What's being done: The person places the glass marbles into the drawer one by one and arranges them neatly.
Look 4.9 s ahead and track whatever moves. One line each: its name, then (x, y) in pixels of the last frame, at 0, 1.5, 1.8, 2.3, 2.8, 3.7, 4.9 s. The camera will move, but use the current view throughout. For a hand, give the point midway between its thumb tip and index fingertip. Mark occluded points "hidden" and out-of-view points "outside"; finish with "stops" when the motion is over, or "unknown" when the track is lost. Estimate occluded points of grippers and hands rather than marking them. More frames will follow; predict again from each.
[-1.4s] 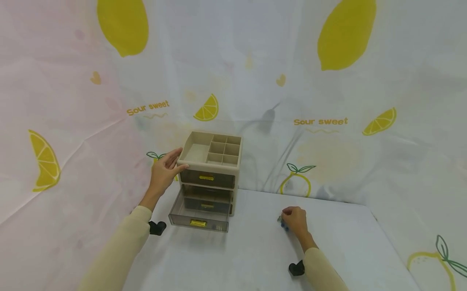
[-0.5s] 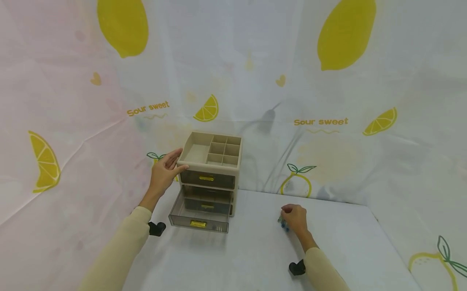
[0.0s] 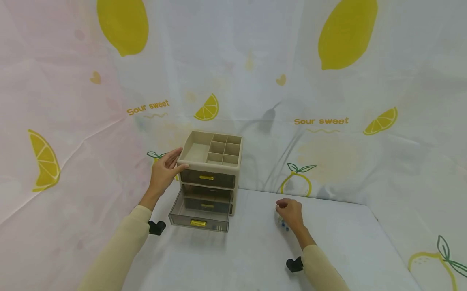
pale green glass marble: (277, 205) (240, 190) (230, 192) (217, 200) (208, 206) (206, 216) hidden
right hand: (273, 205) (236, 193) (227, 195) (212, 203) (203, 209) (203, 219) (201, 218)

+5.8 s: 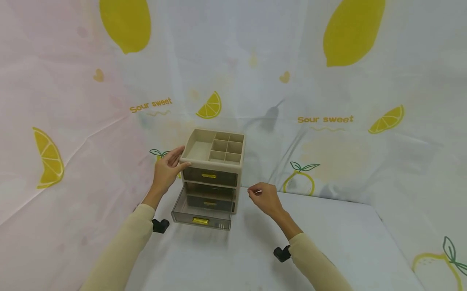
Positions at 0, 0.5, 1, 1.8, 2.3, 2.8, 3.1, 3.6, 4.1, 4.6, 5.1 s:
green glass marble: hidden hidden hidden (279, 215) (279, 215) (278, 213) (275, 209) (264, 200) (247, 190) (231, 189) (219, 195)
right hand: (244, 192) (269, 202) (275, 212) (277, 216) (277, 217) (275, 215) (272, 212) (261, 203) (244, 194) (227, 192) (215, 198)

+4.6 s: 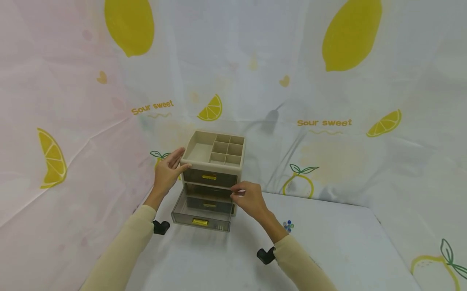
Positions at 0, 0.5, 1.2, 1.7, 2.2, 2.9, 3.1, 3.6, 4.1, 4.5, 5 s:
green glass marble: (231, 190) (219, 196) (206, 206) (203, 211) (202, 214) (204, 218) (204, 218) (205, 217) hidden hidden hidden
right hand: (227, 194) (215, 199) (202, 209) (197, 214) (197, 217) (200, 219) (200, 220) (200, 219) (198, 217) (198, 205) (214, 196)

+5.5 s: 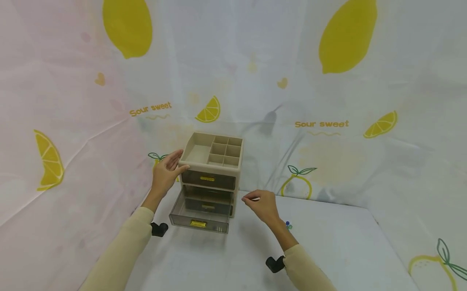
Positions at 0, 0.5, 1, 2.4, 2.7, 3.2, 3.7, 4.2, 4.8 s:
dark blue glass marble: (287, 223) hidden hidden (287, 223) (287, 223) (287, 222) (286, 217) (280, 212) (265, 206)
right hand: (239, 199) (262, 212) (279, 217) (284, 225) (284, 224) (284, 224) (282, 220) (277, 212) (261, 207)

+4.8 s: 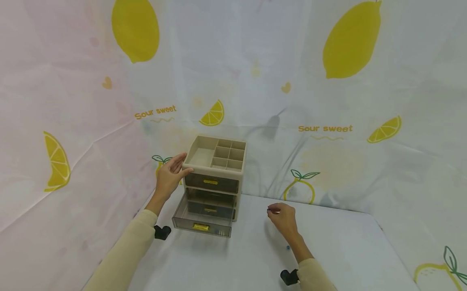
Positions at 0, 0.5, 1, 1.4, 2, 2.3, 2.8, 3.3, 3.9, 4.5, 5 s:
dark blue glass marble: (268, 209) (255, 204) (243, 199) (232, 200) (213, 211) (211, 215) (208, 220) (205, 221) (206, 222) (207, 222) hidden
right hand: (264, 211) (251, 205) (239, 201) (228, 202) (209, 215) (205, 218) (204, 222) stops

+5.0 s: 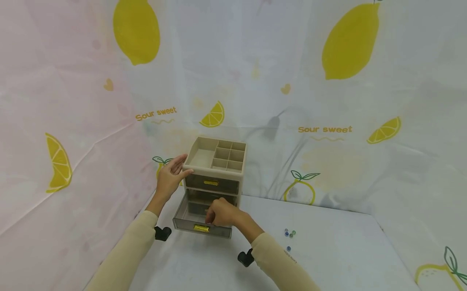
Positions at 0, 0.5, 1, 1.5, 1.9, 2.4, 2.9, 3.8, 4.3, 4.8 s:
light green glass marble: (294, 232) (294, 232) (294, 232) hidden hidden hidden (293, 232) (291, 231) (290, 231) (289, 222)
right hand: (205, 225) (208, 214) (231, 204) (262, 209) (278, 217) (287, 228) (289, 232) (288, 234) (288, 234) (286, 224)

